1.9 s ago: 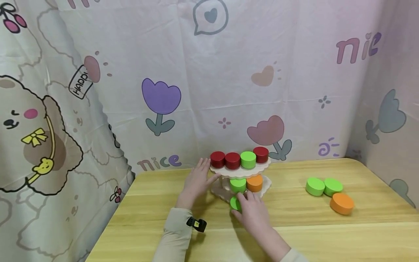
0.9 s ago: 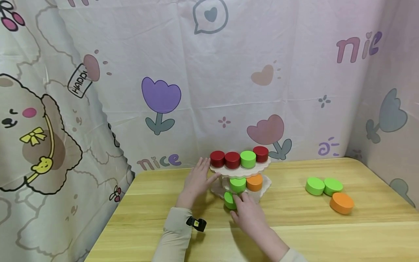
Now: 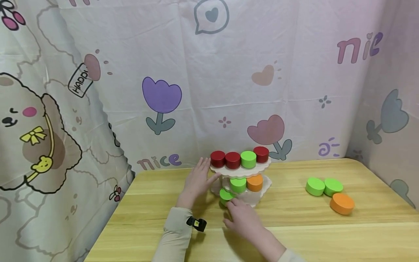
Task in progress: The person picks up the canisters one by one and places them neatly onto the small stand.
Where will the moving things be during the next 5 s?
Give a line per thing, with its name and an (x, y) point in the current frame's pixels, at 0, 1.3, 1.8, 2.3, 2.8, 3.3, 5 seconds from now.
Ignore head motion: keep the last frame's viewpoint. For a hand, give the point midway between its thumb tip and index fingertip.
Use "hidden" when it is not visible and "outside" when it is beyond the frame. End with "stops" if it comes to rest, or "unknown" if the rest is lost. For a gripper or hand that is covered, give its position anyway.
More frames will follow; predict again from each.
green round canister: (227, 196) (224, 188) stops
right hand: (221, 216) (216, 213) (227, 215) (243, 210) (265, 199) (295, 183) (338, 200)

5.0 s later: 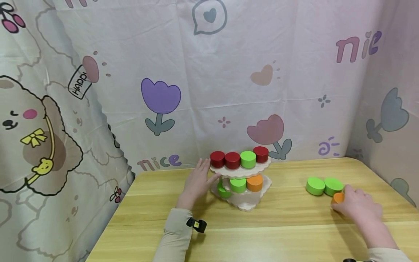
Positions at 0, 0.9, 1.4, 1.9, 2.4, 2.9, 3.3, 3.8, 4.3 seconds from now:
orange round canister: (340, 202) (325, 197) (307, 195) (293, 197) (275, 205) (259, 212) (250, 210) (244, 209) (243, 207)
right hand: (337, 199) (323, 193) (304, 195) (287, 197) (269, 206) (253, 213) (243, 211) (237, 209) (238, 209)

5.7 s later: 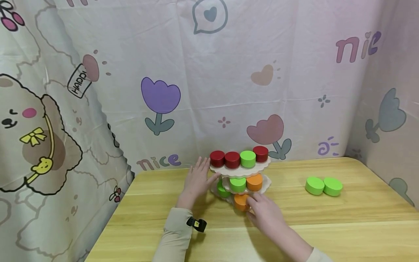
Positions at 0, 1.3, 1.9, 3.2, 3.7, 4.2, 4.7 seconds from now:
right hand: (244, 212) (240, 213) (251, 211) (289, 191) (301, 183) (308, 181) (311, 184)

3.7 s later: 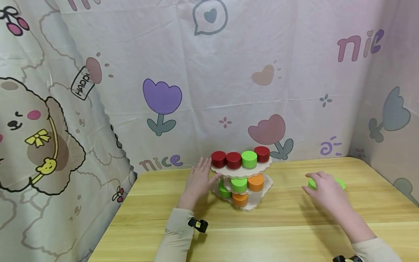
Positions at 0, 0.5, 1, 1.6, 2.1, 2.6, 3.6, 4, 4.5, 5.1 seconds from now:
green round canister: (314, 185) (316, 184) (315, 185) (314, 185) (309, 187) (301, 189) (283, 196) (275, 199) (266, 199) (262, 196)
right hand: (302, 183) (310, 181) (313, 184) (312, 185) (308, 187) (299, 189) (279, 198) (271, 200) (263, 200) (259, 196)

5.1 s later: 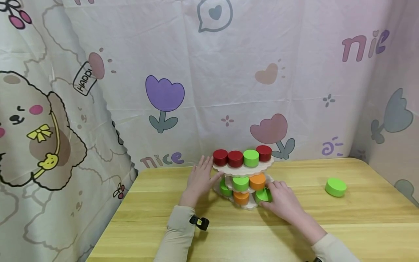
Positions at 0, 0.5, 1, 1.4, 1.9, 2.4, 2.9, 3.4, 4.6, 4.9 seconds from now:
right hand: (261, 196) (260, 195) (262, 198) (265, 204) (262, 204) (267, 203) (280, 198) (298, 191) (336, 184) (340, 186)

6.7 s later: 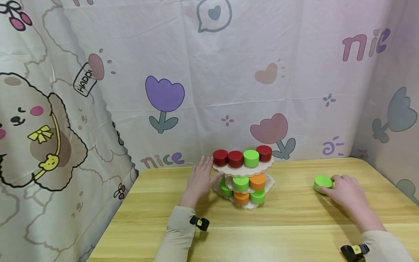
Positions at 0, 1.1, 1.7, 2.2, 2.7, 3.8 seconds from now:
green round canister: (323, 184) (299, 183) (287, 184) (277, 185) (272, 185) (267, 185)
right hand: (324, 184) (299, 184) (287, 186) (278, 186) (272, 186) (268, 185)

